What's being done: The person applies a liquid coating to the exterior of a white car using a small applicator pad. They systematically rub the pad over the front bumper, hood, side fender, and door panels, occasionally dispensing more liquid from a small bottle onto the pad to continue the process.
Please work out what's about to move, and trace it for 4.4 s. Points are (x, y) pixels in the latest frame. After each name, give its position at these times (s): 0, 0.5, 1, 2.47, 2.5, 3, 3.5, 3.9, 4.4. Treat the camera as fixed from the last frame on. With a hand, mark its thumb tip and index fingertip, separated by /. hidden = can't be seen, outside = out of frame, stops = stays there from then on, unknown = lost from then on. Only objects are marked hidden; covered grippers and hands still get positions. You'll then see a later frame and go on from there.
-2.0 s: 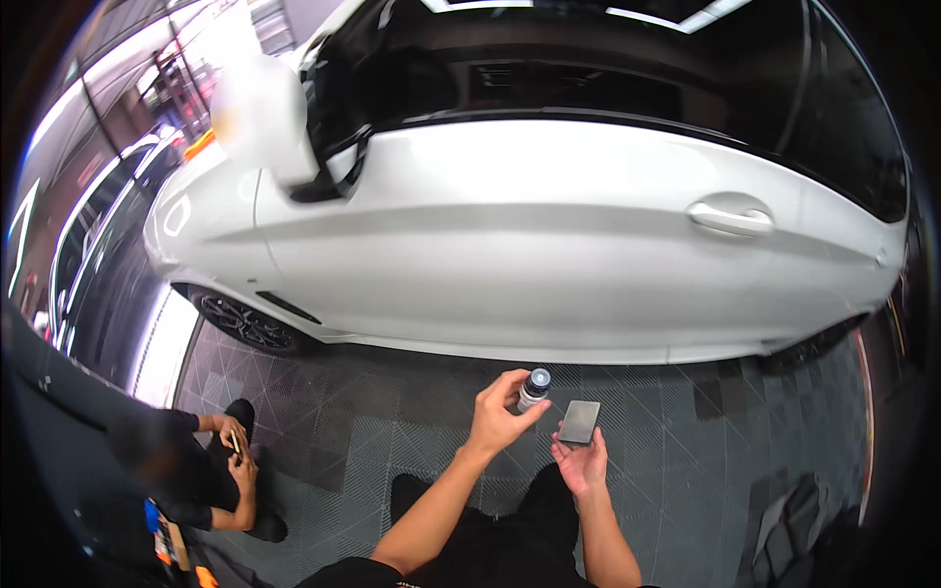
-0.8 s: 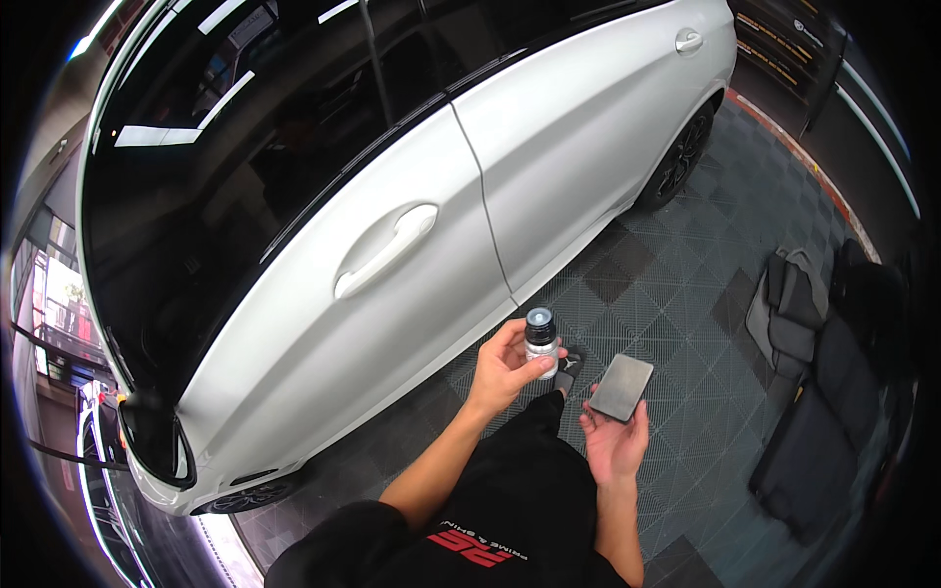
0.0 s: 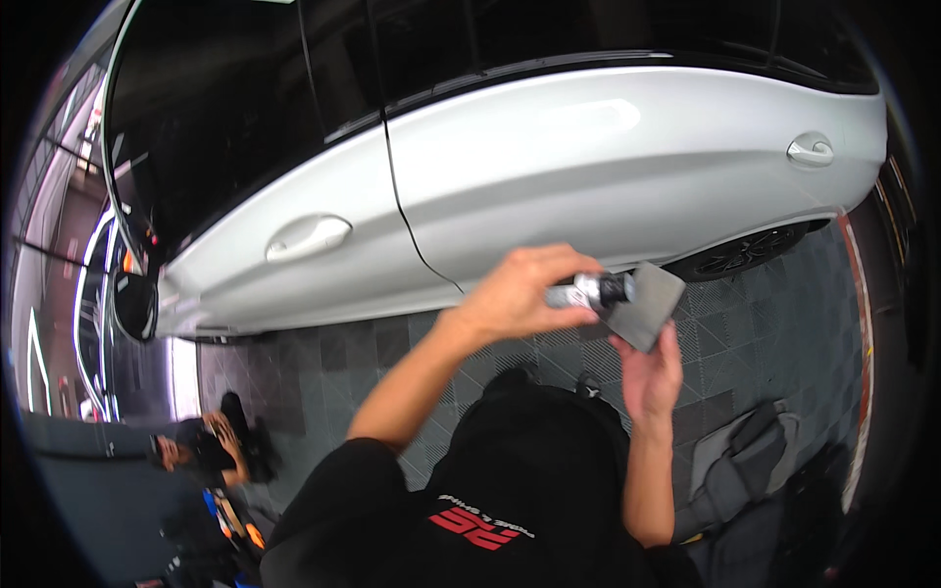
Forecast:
small coating bottle with dark neck: (591, 291) (570, 312) (618, 313) (632, 304) (630, 304) (523, 293) (453, 359) (426, 349) (397, 341)
dark rectangular applicator pad: (645, 306) (587, 320) (619, 315) (627, 285) (624, 286) (639, 273) (613, 185) (485, 152) (560, 145)
left hand: (588, 319)/(598, 272) (545, 336)/(559, 293) (585, 327)/(611, 292) (604, 315)/(633, 285) (602, 315)/(631, 285) (546, 315)/(510, 274) (473, 377)/(445, 347) (441, 367)/(418, 335) (413, 359)/(392, 327)
right hand: (669, 330)/(652, 300) (614, 327)/(583, 310) (645, 320)/(614, 309) (657, 292)/(622, 281) (656, 293)/(621, 282) (669, 282)/(621, 264) (642, 197)/(600, 178) (467, 171)/(505, 134) (534, 159)/(575, 132)

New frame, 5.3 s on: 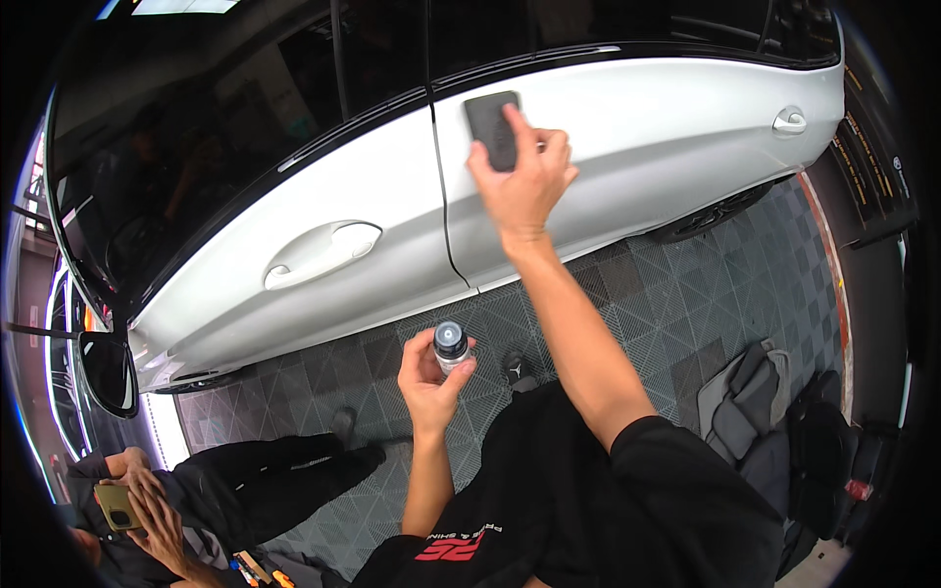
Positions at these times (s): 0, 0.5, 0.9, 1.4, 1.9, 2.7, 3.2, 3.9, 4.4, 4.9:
small coating bottle with dark neck: (451, 345) (450, 337) (438, 338) (476, 313) (583, 267) (739, 227) (744, 230) (752, 234) (735, 252) (688, 296)
dark rectangular applicator pad: (496, 129) (526, 124) (459, 145) (573, 98) (670, 83) (770, 80) (791, 79) (789, 101) (762, 101) (724, 114)
left hand: (474, 359)/(441, 328) (474, 353)/(441, 320) (462, 352)/(426, 319) (499, 331)/(468, 295) (608, 288)/(573, 247) (752, 248)/(728, 208) unknown
right hand: (476, 150)/(502, 112) (500, 146)/(528, 110) (447, 171)/(466, 133) (556, 116)/(578, 86) (658, 97)/(675, 76) (766, 89)/(774, 78) (790, 86)/(795, 78) (786, 106)/(791, 99) (757, 109)/(765, 98) (711, 123)/(728, 116)

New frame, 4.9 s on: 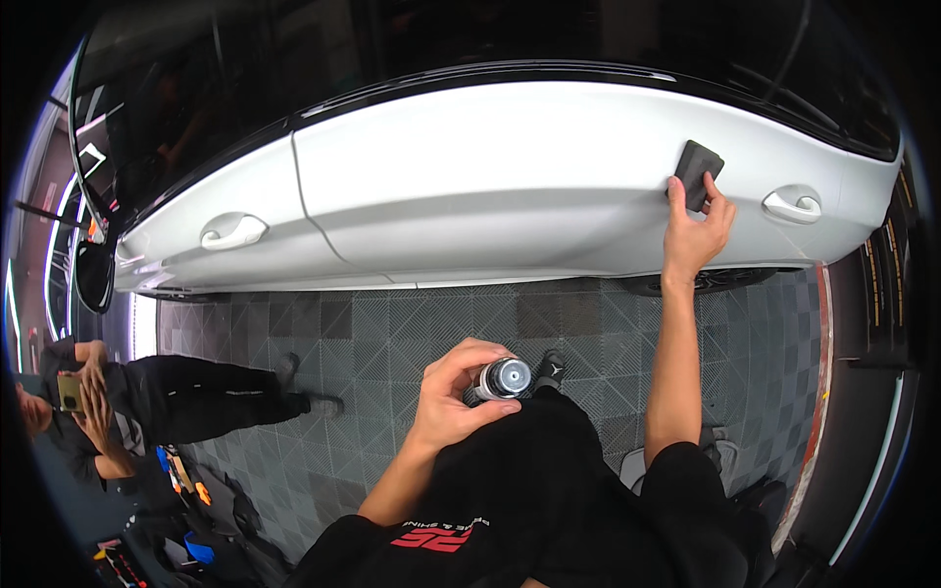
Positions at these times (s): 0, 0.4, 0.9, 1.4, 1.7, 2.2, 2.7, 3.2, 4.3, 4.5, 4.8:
small coating bottle with dark neck: (501, 379) (381, 412) (305, 434) (292, 428) (305, 422) (361, 416) (446, 415) (497, 407) (589, 385) (600, 378) (615, 378)
dark rectangular applicator pad: (697, 173) (527, 170) (361, 198) (347, 211) (403, 203) (570, 186) (704, 192) (726, 198) (771, 220) (758, 214) (754, 215)
left hand: (517, 409)/(503, 356) (403, 435)/(374, 391) (324, 455)/(299, 418) (310, 447)/(288, 412) (323, 442)/(304, 405) (376, 439)/(361, 394) (458, 444)/(453, 392) (504, 437)/(504, 384) (593, 414)/(592, 363) (600, 411)/(605, 358) (615, 410)/(623, 355)
right hand: (673, 180)/(703, 177) (496, 187)/(535, 172) (349, 216)/(365, 199) (342, 226)/(353, 215) (394, 219)/(410, 208) (550, 202)/(578, 193) (685, 199)/(710, 195) (710, 206)/(731, 200) (761, 231)/(780, 215) (748, 226)/(765, 205) (748, 226)/(765, 206)

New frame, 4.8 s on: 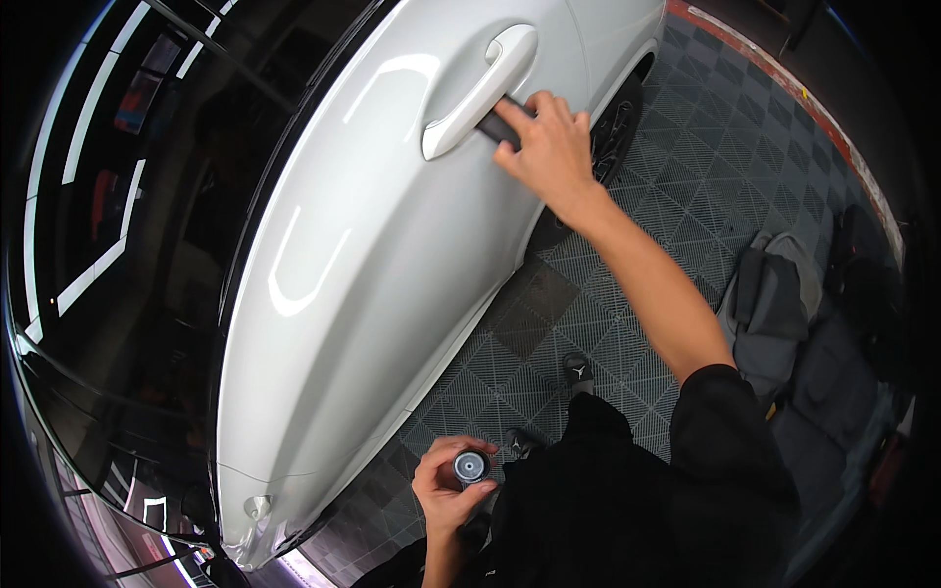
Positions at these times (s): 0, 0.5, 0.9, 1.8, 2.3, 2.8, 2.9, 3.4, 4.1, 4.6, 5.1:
small coating bottle with dark neck: (470, 467) (465, 462) (466, 453) (469, 463) (468, 471) (471, 473) (472, 470) (470, 471) (459, 454) (449, 460) (494, 416)
dark rectangular applicator pad: (504, 122) (486, 152) (540, 92) (559, 46) (444, 163) (547, 45) (513, 78) (452, 63) (449, 80) (473, 56) (459, 65)
left hand: (499, 485)/(462, 445) (495, 479)/(457, 440) (495, 470)/(456, 431) (496, 480)/(458, 442) (498, 487)/(460, 452) (502, 488)/(463, 453) (502, 486)/(465, 451) (502, 483)/(458, 453) (493, 465)/(446, 439) (480, 464)/(435, 443) (531, 411)/(471, 403)
right hand: (513, 140)/(502, 98) (485, 177)/(486, 132) (559, 111)/(524, 83) (563, 68)/(557, 29) (455, 188)/(443, 145) (544, 69)/(543, 30) (514, 107)/(512, 60) (482, 47)/(445, 70) (481, 82)/(455, 108) (495, 58)/(471, 87) (476, 60)/(459, 88)

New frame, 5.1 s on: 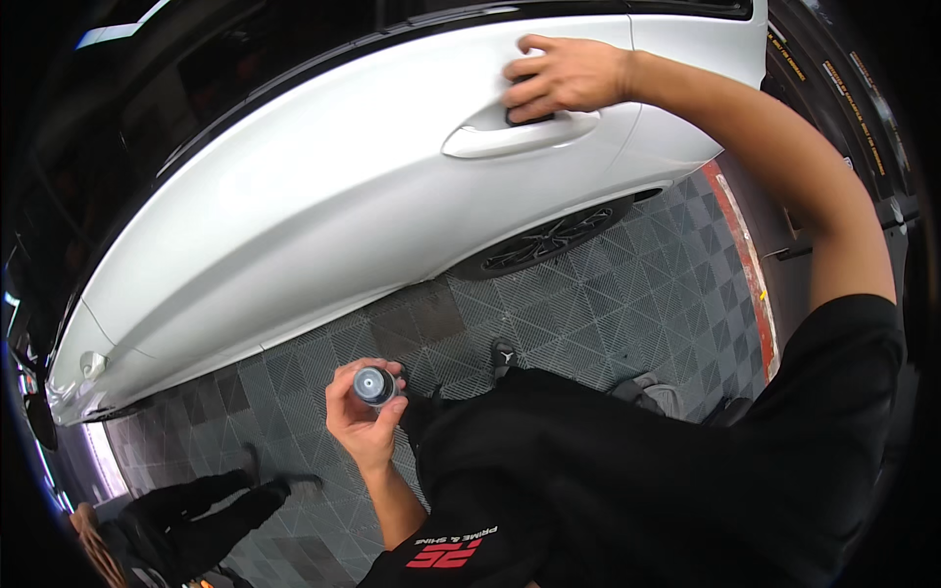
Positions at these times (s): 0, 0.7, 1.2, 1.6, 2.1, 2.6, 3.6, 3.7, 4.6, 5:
small coating bottle with dark neck: (375, 387) (473, 371) (471, 387) (427, 414) (348, 451) (386, 416) (318, 384) (317, 384) (315, 400) (313, 394)
dark rectangular applicator pad: (529, 100) (602, 109) (626, 122) (613, 135) (590, 151) (571, 154) (232, 202) (220, 211) (130, 315) (161, 303)
left hand: (409, 399)/(361, 365) (506, 381)/(453, 353) (504, 395)/(458, 368) (457, 427)/(413, 395) (374, 466)/(341, 435) (402, 428)/(381, 402) (327, 389)/(313, 379) (326, 390)/(313, 379) (324, 406)/(311, 395) (323, 399)/(310, 389)
right hand: (544, 107)/(515, 115) (608, 130)/(609, 88) (612, 137)/(641, 113) (603, 152)/(629, 128) (573, 163)/(605, 148) (549, 161)/(583, 152) (223, 217)/(243, 190) (214, 225)/(232, 198) (133, 321)/(132, 310) (167, 307)/(167, 299)

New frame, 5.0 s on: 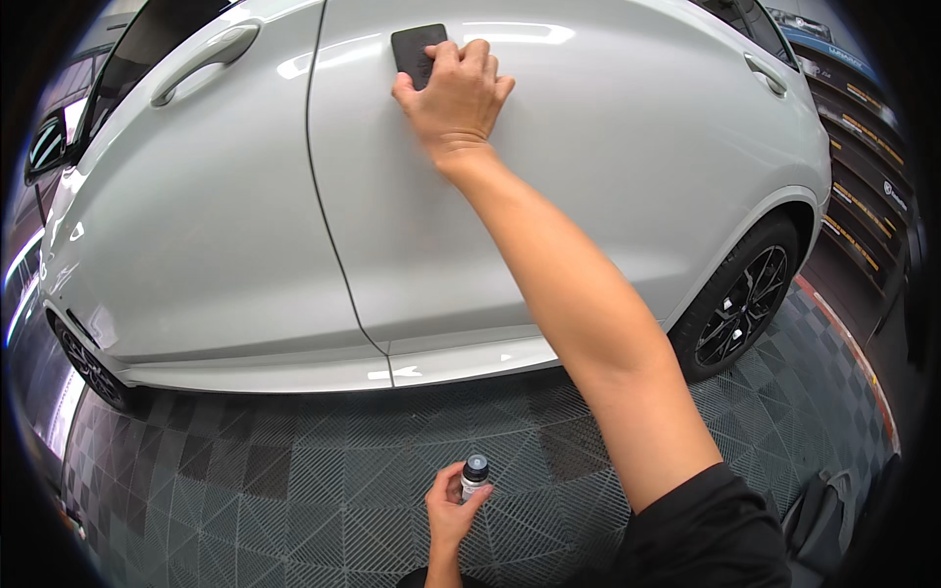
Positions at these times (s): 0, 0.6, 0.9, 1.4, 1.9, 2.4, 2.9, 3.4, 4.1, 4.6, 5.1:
small coating bottle with dark neck: (473, 476) (537, 468) (600, 456) (687, 411) (669, 429) (593, 460) (542, 492) (495, 519) (458, 527) (438, 512) (447, 498)
dark rectangular applicator pad: (421, 54) (624, 61) (699, 78) (770, 112) (793, 148) (764, 146) (708, 125) (590, 95) (354, 117) (369, 140) (574, 141)
left hand: (492, 488)/(470, 464) (550, 481)/(530, 454) (610, 466)/(592, 441) (696, 427)/(681, 395) (678, 444)/(664, 413) (608, 476)/(588, 447) (561, 503)/(535, 477) (521, 530)/(485, 503) (483, 539)/(448, 512) (459, 521)/(426, 500) (460, 506)/(434, 486)
right hand: (407, 79)/(434, 57) (614, 76)/(632, 65) (692, 91)/(704, 83) (767, 122)/(774, 114) (789, 151)/(796, 147) (757, 150)/(768, 147) (694, 132)/(711, 126) (564, 110)/(594, 98) (331, 145)/(359, 117) (360, 167)/(377, 144) (562, 163)/(585, 146)

